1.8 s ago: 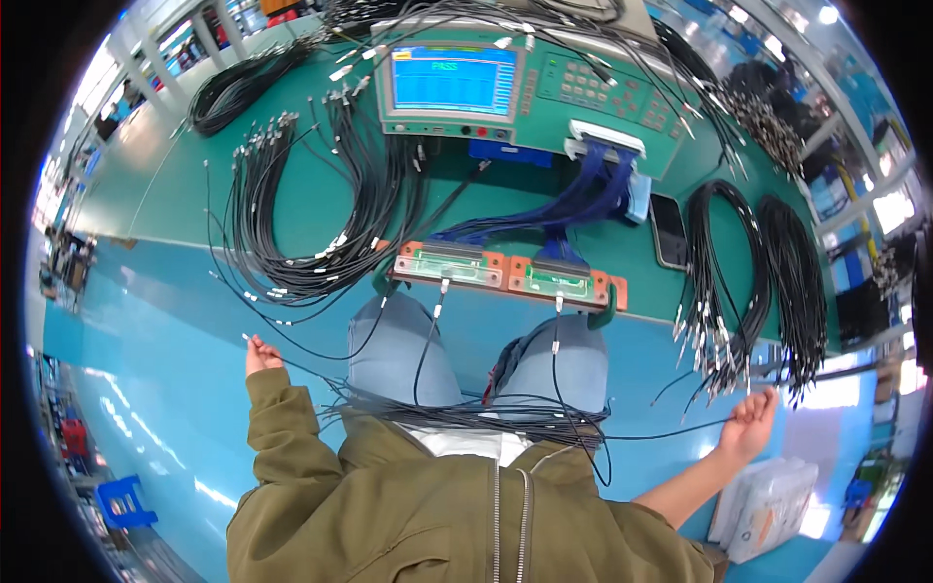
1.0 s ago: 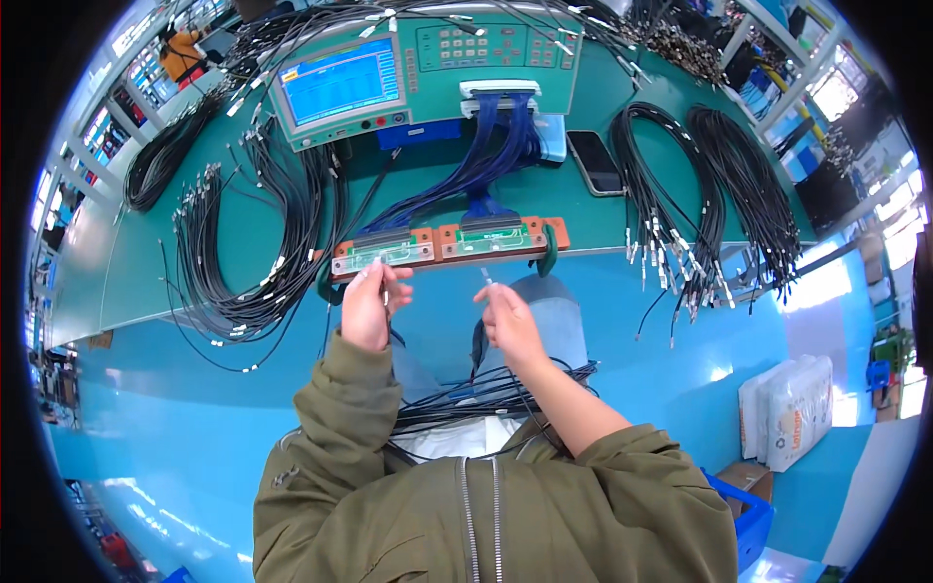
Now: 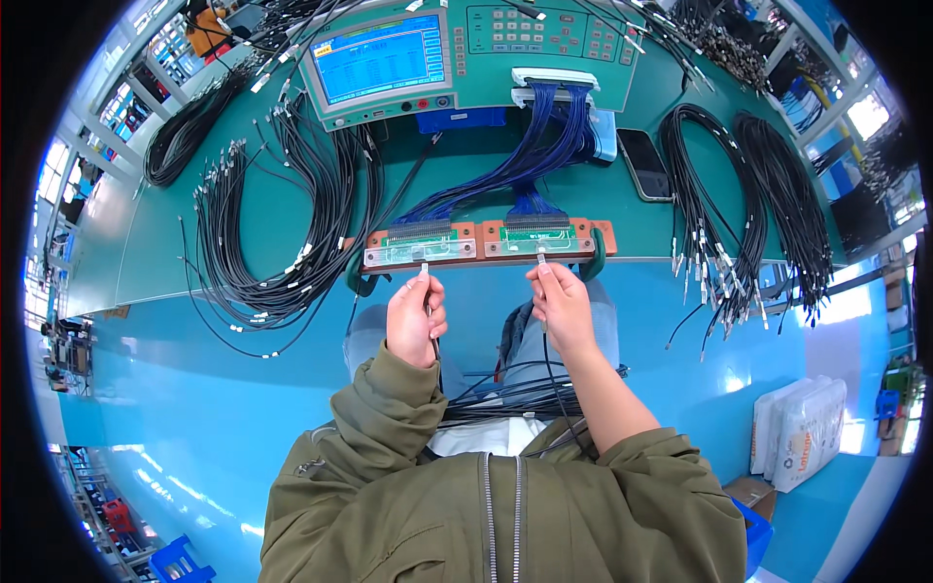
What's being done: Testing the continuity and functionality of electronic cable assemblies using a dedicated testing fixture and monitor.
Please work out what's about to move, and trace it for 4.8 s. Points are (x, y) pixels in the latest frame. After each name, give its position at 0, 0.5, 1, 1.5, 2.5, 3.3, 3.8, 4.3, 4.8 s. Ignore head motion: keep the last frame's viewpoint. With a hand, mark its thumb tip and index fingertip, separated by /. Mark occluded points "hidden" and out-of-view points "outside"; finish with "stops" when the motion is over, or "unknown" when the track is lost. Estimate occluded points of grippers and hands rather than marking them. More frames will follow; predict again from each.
black cable with metal connectors: hidden hidden hidden hidden (438, 444) (507, 410) (494, 415) stops
left hand: (423, 275)/(436, 287) (419, 275)/(433, 286) (380, 312)/(386, 302) (307, 403)/(296, 397) (283, 496)/(274, 492) (203, 382)/(208, 371) (321, 296)/(341, 296) (374, 294)/(391, 302) (406, 259)/(423, 272)
right hand: (544, 268)/(531, 277) (544, 264)/(532, 273) (633, 310)/(629, 296) (733, 404)/(732, 398) (731, 358)/(710, 393) (790, 371)/(787, 362) (659, 260)/(647, 247) (609, 255)/(595, 257) (546, 260)/(535, 279)

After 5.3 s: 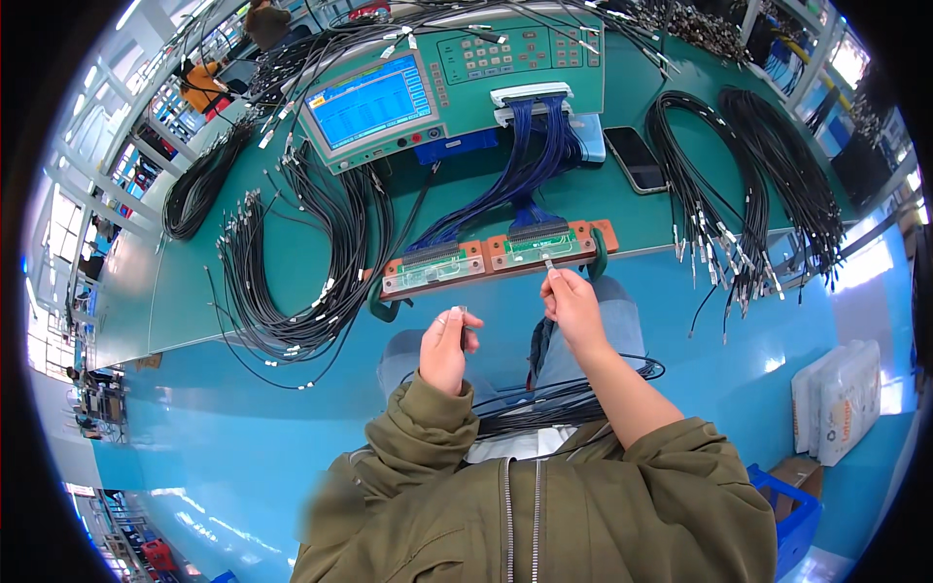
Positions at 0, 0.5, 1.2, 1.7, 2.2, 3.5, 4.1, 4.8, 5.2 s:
left hand: (450, 309)/(469, 321) (437, 302)/(452, 310) (433, 296)/(446, 304) (434, 292)/(447, 300) (285, 440)/(269, 433) (364, 402)/(352, 390) (368, 397)/(357, 385) (340, 386)/(353, 378) (316, 360)/(332, 353)
right hand: (552, 277)/(544, 293) (551, 277)/(545, 294) (553, 274)/(540, 288) (557, 266)/(548, 282) (785, 343)/(792, 325) unknown

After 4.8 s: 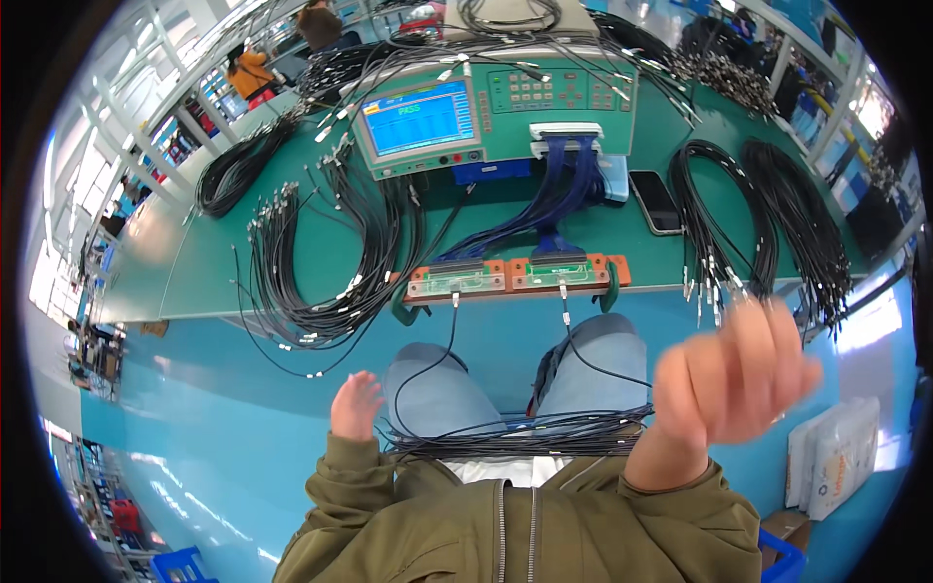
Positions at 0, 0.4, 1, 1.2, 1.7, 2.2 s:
black cable with metal connectors: (313, 375) (308, 369) (391, 426) (495, 422) (515, 437) (519, 447)
left hand: (349, 378)/(363, 373) (329, 351)/(345, 347) (358, 399)/(366, 392) (349, 391)/(351, 388) (243, 416)/(243, 421) (282, 372)/(288, 352)
right hand: (824, 388)/(796, 417) (674, 466)/(630, 491) (606, 298)/(613, 249) (681, 301)/(689, 274) (826, 366)/(820, 353) (769, 319)/(769, 298)

